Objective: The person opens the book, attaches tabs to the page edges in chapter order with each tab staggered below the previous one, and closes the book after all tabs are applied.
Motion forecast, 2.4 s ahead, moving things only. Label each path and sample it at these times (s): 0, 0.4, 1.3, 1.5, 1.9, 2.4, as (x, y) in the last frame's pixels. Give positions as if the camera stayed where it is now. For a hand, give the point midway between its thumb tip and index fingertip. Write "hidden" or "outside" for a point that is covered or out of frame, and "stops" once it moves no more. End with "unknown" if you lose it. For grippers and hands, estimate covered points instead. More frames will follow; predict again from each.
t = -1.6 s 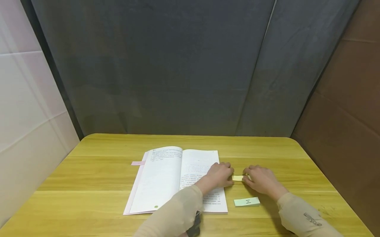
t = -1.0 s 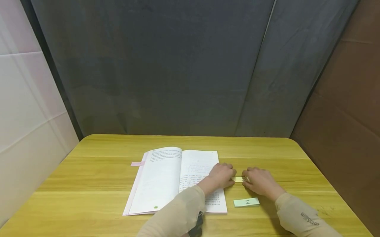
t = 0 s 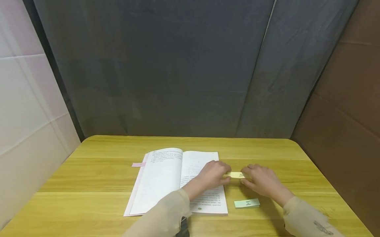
yellow sticky tab pad: (237, 175) (230, 174) (217, 183) (215, 185) (214, 187) hidden
left hand: (221, 175) (214, 174) (199, 183) (198, 184) (197, 186) unknown
right hand: (233, 176) (228, 175) (216, 183) (215, 184) (215, 186) unknown

